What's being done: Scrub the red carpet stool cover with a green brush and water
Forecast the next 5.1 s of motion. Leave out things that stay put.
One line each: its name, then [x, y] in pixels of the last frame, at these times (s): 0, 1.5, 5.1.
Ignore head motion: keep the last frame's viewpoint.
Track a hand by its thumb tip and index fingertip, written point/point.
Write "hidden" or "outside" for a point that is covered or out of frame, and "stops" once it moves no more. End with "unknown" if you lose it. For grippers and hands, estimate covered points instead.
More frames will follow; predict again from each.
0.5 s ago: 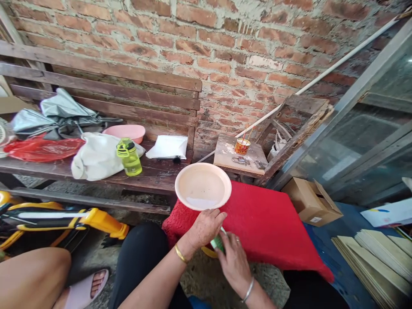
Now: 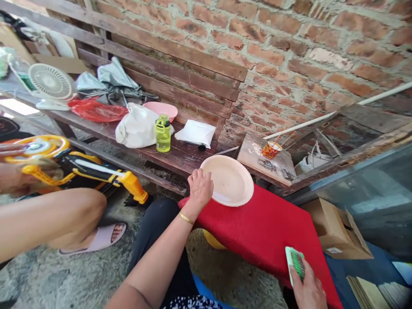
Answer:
green scrub brush: [295, 264] [262, 239] [296, 233]
right hand: [288, 261]/[296, 253] [256, 242]/[263, 229] [296, 235]/[302, 231]

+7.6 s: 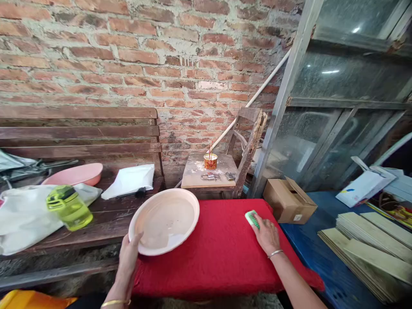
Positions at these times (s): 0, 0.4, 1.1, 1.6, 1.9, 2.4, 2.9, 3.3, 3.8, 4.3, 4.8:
green scrub brush: [253, 220] [287, 236] [279, 239] [278, 246] [278, 252] [221, 253] [219, 251] [201, 270] [250, 266] [198, 277] [267, 267]
right hand: [254, 225]/[254, 216] [287, 231]/[285, 233] [279, 241]/[281, 233] [279, 251]/[282, 242] [276, 257]/[283, 246] [223, 263]/[225, 247] [220, 257]/[225, 243] [205, 278]/[208, 258] [244, 273]/[253, 254] [200, 288]/[201, 267] [265, 276]/[273, 258]

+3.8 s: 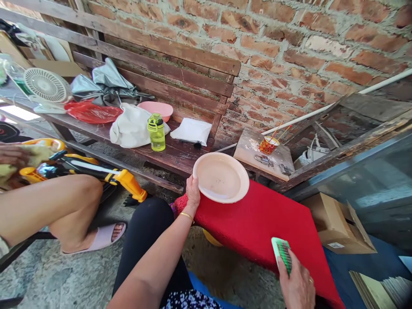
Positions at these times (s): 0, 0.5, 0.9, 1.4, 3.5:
green scrub brush: [282, 255] [234, 233] [297, 266] [292, 261] hidden
left hand: [194, 177]/[196, 174] [194, 177]/[196, 174] [194, 177]/[196, 175] [196, 175]/[190, 171] [216, 228]/[226, 215]
right hand: [277, 257]/[285, 248] [235, 241]/[238, 228] [294, 271]/[304, 263] [292, 266]/[296, 257] unknown

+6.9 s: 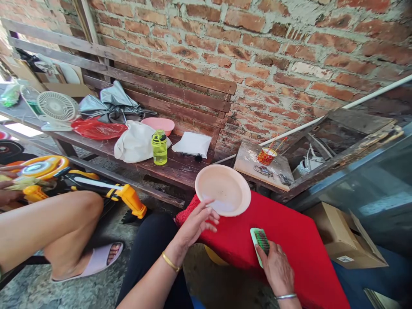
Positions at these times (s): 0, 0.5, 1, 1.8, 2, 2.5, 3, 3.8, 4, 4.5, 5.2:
green scrub brush: [261, 245] [231, 238] [239, 222] [305, 247] [305, 251] [244, 214] [299, 236] [290, 212] [322, 234] [271, 220] [311, 248]
left hand: [212, 209]/[217, 204] [215, 208]/[214, 208] [214, 209]/[212, 208] [221, 217]/[218, 216] [223, 224]/[223, 225] [233, 241]/[236, 237] [230, 235]/[234, 228] [229, 235]/[231, 230] [229, 234]/[231, 229] [229, 233]/[229, 228] [227, 231]/[227, 226]
right hand: [258, 244]/[264, 244] [234, 241]/[240, 235] [240, 223]/[245, 216] [304, 252]/[309, 250] [302, 252]/[304, 248] [246, 218]/[247, 211] [298, 235]/[301, 232] [290, 215]/[289, 211] [321, 234]/[324, 232] [275, 228]/[272, 220] [312, 253]/[309, 246]

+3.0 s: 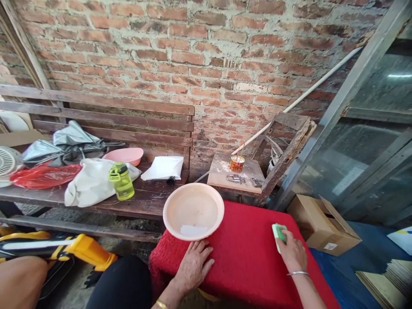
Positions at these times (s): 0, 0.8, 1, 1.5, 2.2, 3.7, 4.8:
green scrub brush: [279, 236] [268, 212] [300, 226] [250, 228] [292, 245] [316, 268] [282, 278]
left hand: [210, 259]/[214, 249] [209, 258]/[211, 251] [209, 258]/[211, 251] [209, 257]/[210, 250] [207, 255]/[207, 249] [201, 252]/[203, 247] [206, 254]/[211, 250]
right hand: [277, 235]/[281, 231] [269, 216]/[268, 212] [299, 227]/[302, 224] [255, 235]/[251, 227] [292, 251]/[289, 243] [315, 274]/[313, 267] [282, 287]/[281, 271]

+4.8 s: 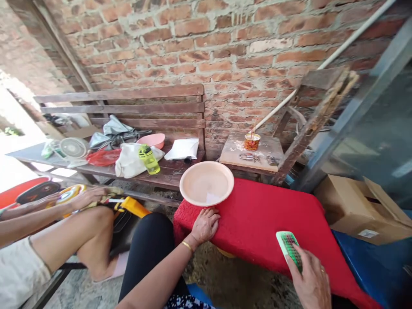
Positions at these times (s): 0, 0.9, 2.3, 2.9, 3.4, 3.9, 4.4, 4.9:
green scrub brush: [290, 250] [239, 246] [267, 254] [265, 255] [304, 279] [350, 296] [332, 286] [231, 235]
left hand: [217, 221]/[221, 219] [241, 299]/[244, 300] [239, 287]/[242, 286] [240, 286]/[242, 288] [240, 287]/[241, 287] [240, 288]/[241, 289] [240, 291]/[241, 286] [239, 297]/[242, 296]
right hand: [287, 256]/[291, 245] [229, 255]/[236, 233] [266, 261]/[272, 243] [270, 264]/[271, 245] [302, 277]/[309, 261] [338, 289]/[355, 280] [317, 275]/[332, 266] [235, 245]/[234, 227]

